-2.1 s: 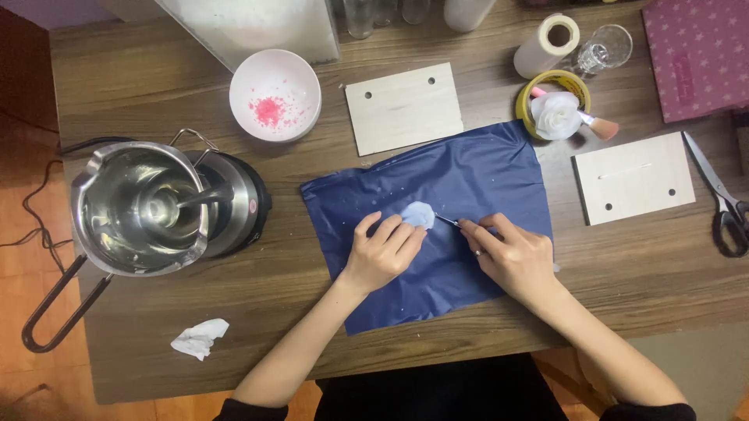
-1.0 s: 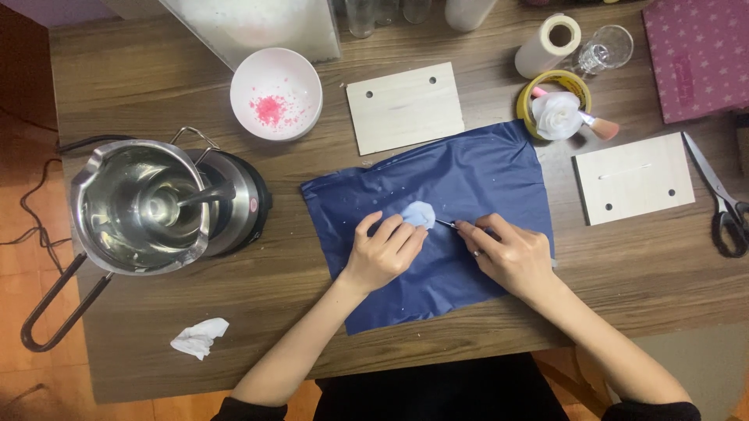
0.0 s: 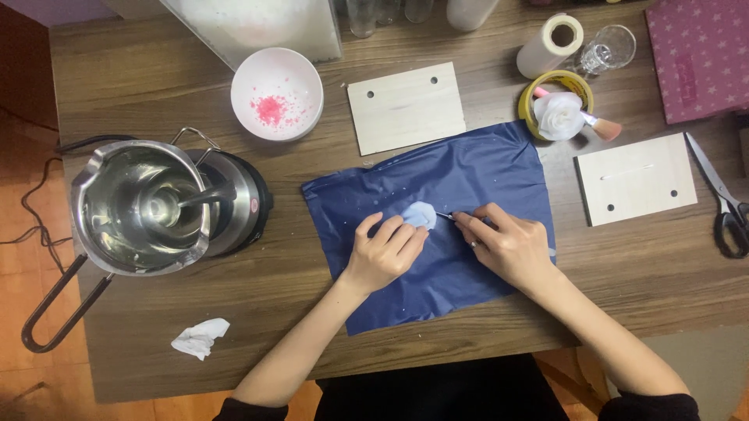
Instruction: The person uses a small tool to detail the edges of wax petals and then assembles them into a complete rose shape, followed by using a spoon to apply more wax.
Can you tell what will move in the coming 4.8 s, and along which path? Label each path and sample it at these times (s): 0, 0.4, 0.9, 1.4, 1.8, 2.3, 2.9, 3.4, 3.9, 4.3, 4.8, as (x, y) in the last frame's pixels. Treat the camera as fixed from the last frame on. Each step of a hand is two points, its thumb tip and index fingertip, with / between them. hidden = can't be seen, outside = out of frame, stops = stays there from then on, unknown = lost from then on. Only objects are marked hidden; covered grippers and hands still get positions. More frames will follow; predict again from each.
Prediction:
slim metal sculpting tool: (491, 232) (493, 238) (512, 232) (498, 224) (498, 224) (493, 225) (492, 224) (496, 222) (490, 223) (485, 218) (482, 222)
left hand: (421, 228)/(421, 233) (421, 228)/(422, 232) (419, 225)/(418, 229) (418, 226)/(417, 229) (412, 226)/(414, 231) (414, 225)/(414, 230) (414, 224)/(413, 228) (415, 223)/(413, 227) (414, 221)/(413, 225) (413, 221)/(413, 224) (408, 228)/(406, 228)
right hand: (464, 222)/(461, 222) (470, 230)/(467, 228) (492, 228)/(487, 226) (483, 220)/(470, 225) (474, 223)/(469, 224) (469, 223)/(465, 224) (467, 222)/(465, 223) (470, 221)/(467, 222) (465, 222)/(463, 224) (461, 216)/(457, 217) (455, 221)/(451, 222)

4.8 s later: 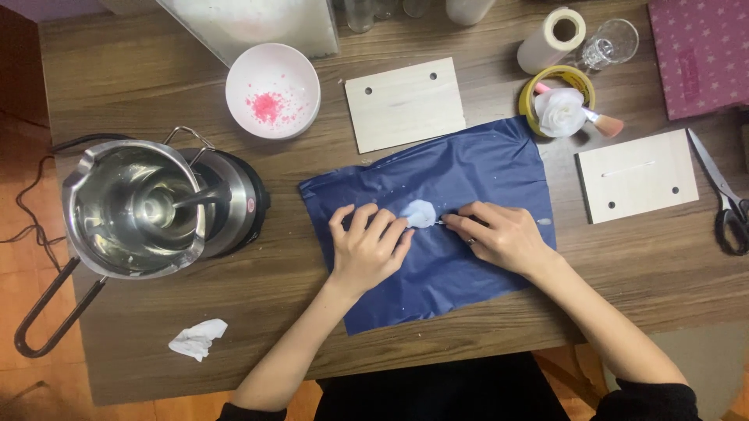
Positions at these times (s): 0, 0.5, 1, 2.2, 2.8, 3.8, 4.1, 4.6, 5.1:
right hand: (454, 220)/(450, 221) (447, 223)/(449, 223) (448, 221)/(452, 222) (446, 226)/(450, 229) (448, 215)/(451, 217) (447, 217)/(452, 217) (450, 213)/(453, 215) (454, 209)/(457, 211) (459, 208)/(461, 210)

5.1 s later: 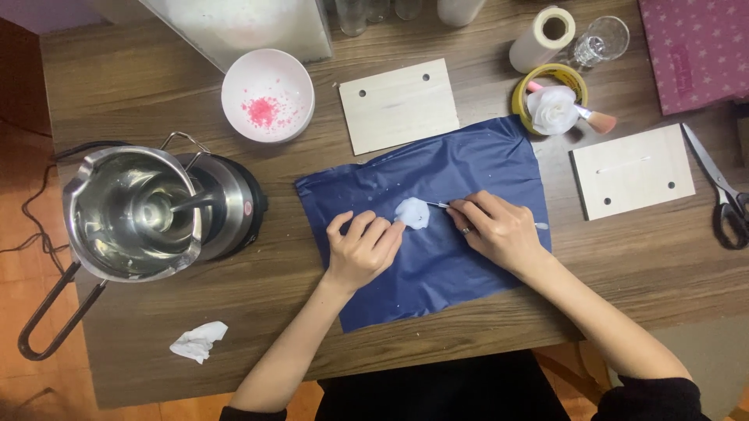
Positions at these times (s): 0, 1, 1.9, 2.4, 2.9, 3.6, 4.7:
slim metal sculpting tool: (481, 213) (467, 225) stops
left hand: (398, 222)/(396, 230) (396, 222)/(395, 228) (399, 238)/(385, 210) (399, 237)/(387, 211) (389, 221)/(393, 225) (390, 221)/(390, 227) (389, 218)/(393, 222)
right hand: (454, 206)/(456, 208) (440, 222)/(443, 223) stops

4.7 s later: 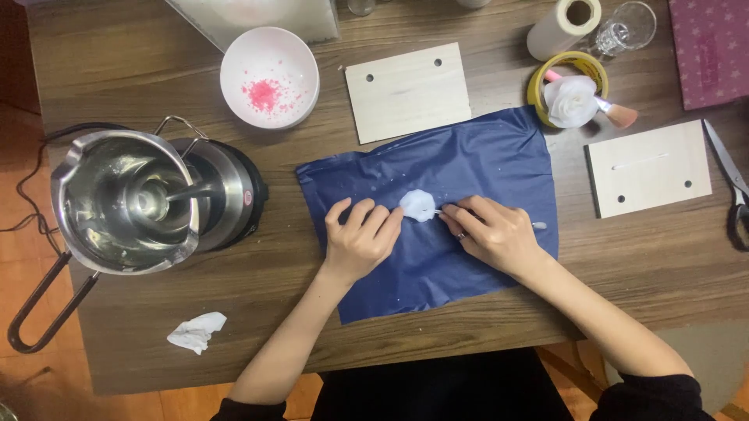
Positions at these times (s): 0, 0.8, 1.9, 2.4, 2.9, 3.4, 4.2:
left hand: (395, 211)/(399, 215) (401, 216)/(394, 200) stops

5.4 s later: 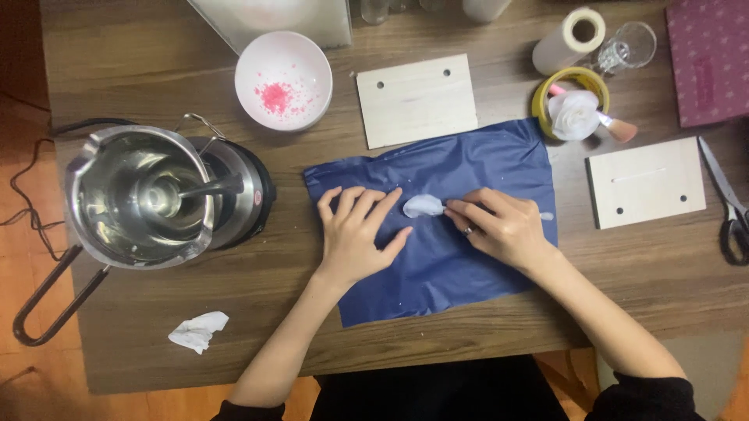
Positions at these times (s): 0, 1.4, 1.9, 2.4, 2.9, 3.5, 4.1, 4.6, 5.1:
thin white wax petal: (424, 207) (419, 225) (406, 201) (408, 218) (402, 218) (409, 219) (413, 225) (414, 223) (408, 223)
left hand: (405, 227)/(399, 196) (403, 203)/(406, 201) (394, 198)/(412, 184) (400, 217)/(409, 188) (401, 217)/(404, 200) (402, 214)/(407, 206) (406, 215)/(411, 209) (403, 215)/(409, 210) (393, 214)/(397, 216)
right hand: (451, 206)/(453, 207) (435, 215)/(436, 209) (424, 229)/(417, 231) (417, 216)/(411, 191) (409, 211)/(408, 205) (412, 207)/(415, 205) (412, 210)/(411, 207) (414, 213)/(412, 210) (412, 217)/(410, 205)

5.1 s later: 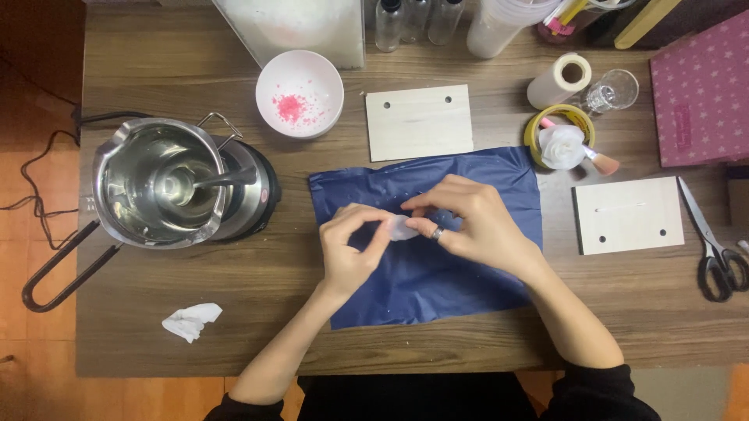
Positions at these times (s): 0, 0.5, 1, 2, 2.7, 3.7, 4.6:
thin white wax petal: (403, 228) (400, 231) (398, 211) (410, 218) (395, 213) (387, 205) (391, 206)
left hand: (389, 220)/(393, 221) (389, 219)/(392, 220) (397, 220)/(399, 219) (413, 232)/(408, 223) (384, 212)/(386, 211) (389, 212)/(392, 215) (393, 217)/(383, 191)
right hand: (407, 221)/(406, 211) (403, 223)/(403, 223) (411, 209)/(407, 201) (404, 214)/(404, 212) (402, 218)/(403, 213) (396, 213)/(398, 200) (398, 204)/(399, 200)

